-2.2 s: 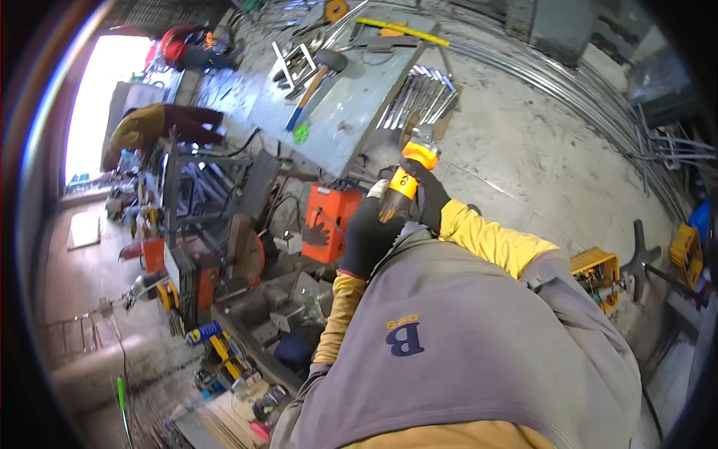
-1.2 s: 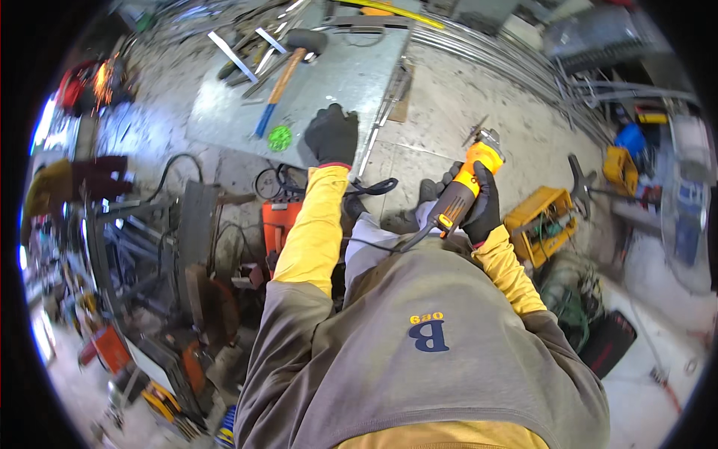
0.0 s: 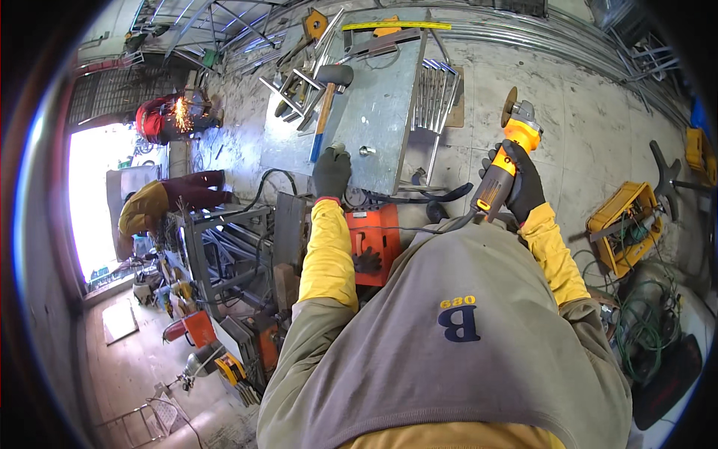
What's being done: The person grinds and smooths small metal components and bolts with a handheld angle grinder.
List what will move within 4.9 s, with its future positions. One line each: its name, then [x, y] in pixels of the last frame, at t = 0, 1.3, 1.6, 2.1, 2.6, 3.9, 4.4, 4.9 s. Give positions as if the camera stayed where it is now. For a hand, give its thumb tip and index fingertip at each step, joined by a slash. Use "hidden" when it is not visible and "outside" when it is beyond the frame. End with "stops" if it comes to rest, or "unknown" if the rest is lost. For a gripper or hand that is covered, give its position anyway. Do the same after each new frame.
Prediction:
yellow angle grinder: [508, 157] [502, 154] [486, 147] [477, 150] [472, 148] [465, 149] [471, 149] [465, 154]
small metal tube piece: [367, 149] [365, 149] [377, 128] [394, 116] [412, 104] [410, 89] stops
left hand: [346, 154]/[342, 150] [362, 137]/[377, 130] [383, 117]/[392, 114] [391, 113]/[401, 105] [398, 101]/[404, 94] [403, 92]/[407, 82] [393, 97]/[395, 86] [399, 95]/[401, 83]
right hand: [508, 145]/[499, 147] [501, 144]/[491, 142] [477, 153]/[472, 144] [468, 157]/[466, 150] [461, 159]/[460, 147] [454, 163]/[455, 153] [459, 162]/[457, 152] [453, 168]/[453, 154]

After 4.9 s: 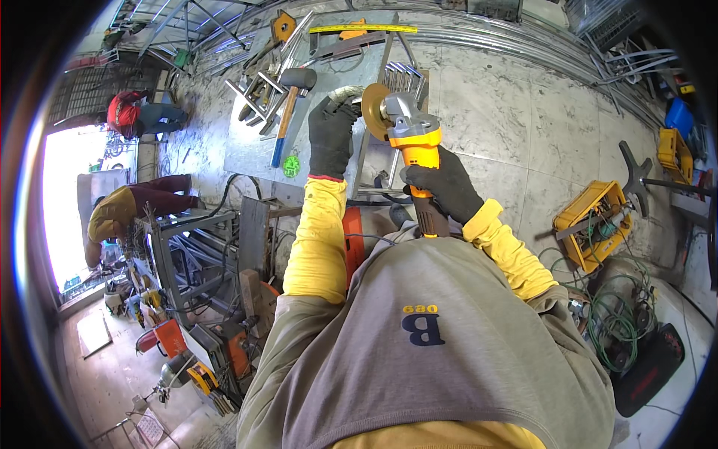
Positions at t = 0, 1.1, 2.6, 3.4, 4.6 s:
small metal tube piece: [357, 101] [348, 109] [348, 108] [335, 138] [320, 155]
left hand: [355, 102]/[358, 90] [337, 107]/[341, 96] [340, 107]/[345, 97] [325, 134]/[333, 128] [320, 159]/[320, 154]
right hand: [407, 175]/[408, 160] [409, 174]/[411, 158] [409, 171]/[410, 156] [421, 163]/[421, 153] [421, 160]/[420, 158]

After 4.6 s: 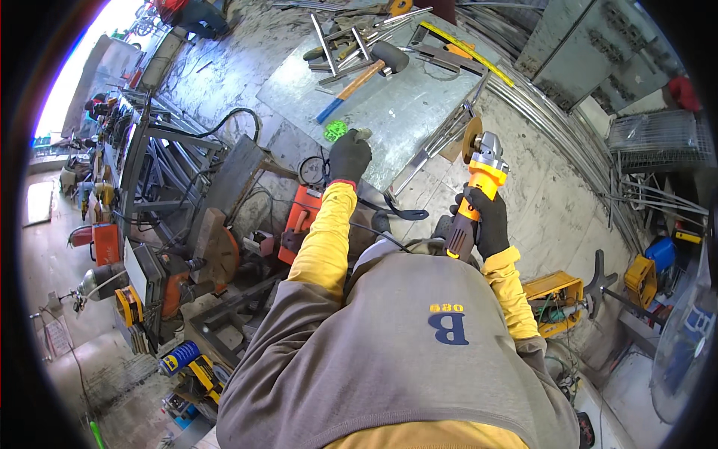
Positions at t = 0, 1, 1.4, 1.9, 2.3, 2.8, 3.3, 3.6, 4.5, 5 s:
yellow angle grinder: [479, 191] [460, 180] [463, 185] [467, 191] [474, 192] [477, 192] [474, 188] [460, 183] [433, 178] [422, 178]
small metal tube piece: [366, 134] [378, 132] [393, 144] [390, 135] [386, 140] [379, 139] [373, 138] [376, 132] [381, 133] [367, 140]
left hand: [364, 138]/[365, 133] [381, 135]/[378, 136] [370, 130]/[367, 136] [396, 144]/[388, 132] [391, 145]/[380, 141] [395, 154]/[382, 149] [364, 141]/[369, 140] [357, 138]/[372, 132] [366, 142]/[374, 131] [356, 140]/[362, 132]
right hand: [473, 192]/[467, 190] [451, 184]/[449, 185] [454, 187]/[452, 186] [461, 192]/[455, 191] [468, 192]/[462, 191] [470, 193]/[465, 189] [471, 190]/[464, 188] [452, 190]/[449, 183] [421, 192]/[423, 179] [410, 195]/[416, 183]

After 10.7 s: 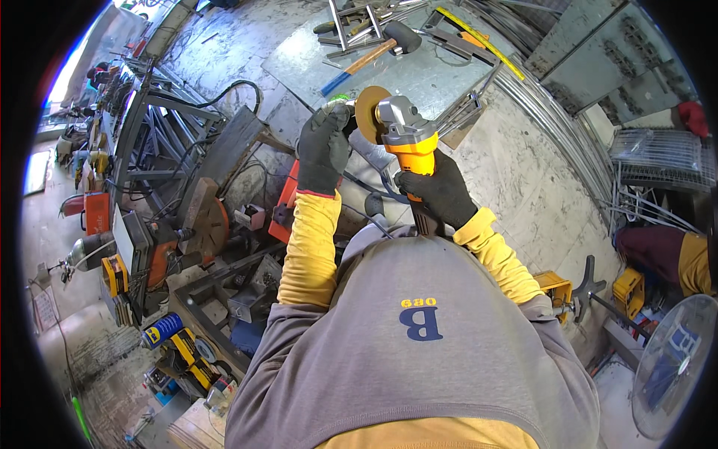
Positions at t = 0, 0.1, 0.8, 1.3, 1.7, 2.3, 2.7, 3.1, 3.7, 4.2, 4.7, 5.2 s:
yellow angle grinder: [415, 157] [415, 156] [423, 156] [420, 156] [418, 156] [422, 157] [420, 157] [422, 156] [418, 153] [426, 149] [423, 150] [448, 155]
small metal tube piece: [350, 104] [350, 105] [347, 101] [360, 104] [356, 101] [347, 103] [362, 105] [362, 104] [354, 89] [366, 94] [363, 90] [362, 108]
left hand: [338, 108]/[350, 102] [333, 107]/[346, 101] [323, 104]/[340, 103] [344, 107]/[358, 102] [345, 105]/[355, 99] [327, 99]/[339, 94] [345, 101]/[356, 97] [350, 104]/[359, 96] [344, 88]/[354, 85] [350, 90]/[360, 89] [350, 91]/[361, 87] [355, 107]/[360, 110]
right hand: [400, 177]/[403, 158] [401, 176]/[404, 158] [410, 172]/[409, 162] [406, 173]/[408, 160] [402, 175]/[406, 159] [414, 174]/[409, 163] [414, 175]/[404, 165] [410, 174]/[407, 162] [403, 171]/[410, 150] [410, 167]/[413, 149] [405, 169]/[412, 151] [434, 163]/[435, 154]

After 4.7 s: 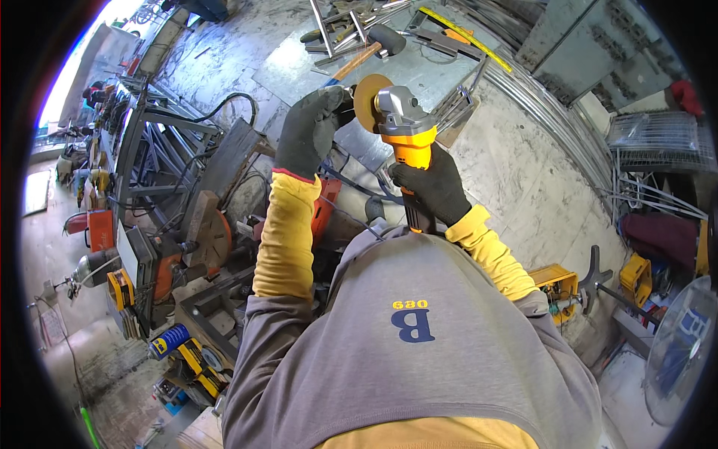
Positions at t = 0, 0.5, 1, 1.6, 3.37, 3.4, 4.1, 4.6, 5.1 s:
yellow angle grinder: [411, 150] [437, 153] [455, 163] [456, 166] [455, 165] [455, 165] [441, 158] [426, 154] [424, 154]
small metal tube piece: [348, 95] [350, 114] [351, 126] [352, 138] [368, 135] [368, 135] [366, 104] stops
left hand: [335, 97]/[346, 93] [343, 113]/[349, 115] [371, 137]/[362, 134] [335, 126]/[330, 121] [367, 142]/[371, 135] [368, 142]/[372, 135] [348, 105]/[360, 102] [357, 103]/[366, 97] [356, 100]/[364, 96]
right hand: [394, 171]/[401, 152] [423, 162]/[424, 154] [443, 168]/[442, 161] [447, 168]/[445, 163] [447, 167]/[444, 162] [447, 167]/[444, 162] [427, 169]/[428, 156] [411, 170]/[414, 155] [407, 171]/[412, 155]

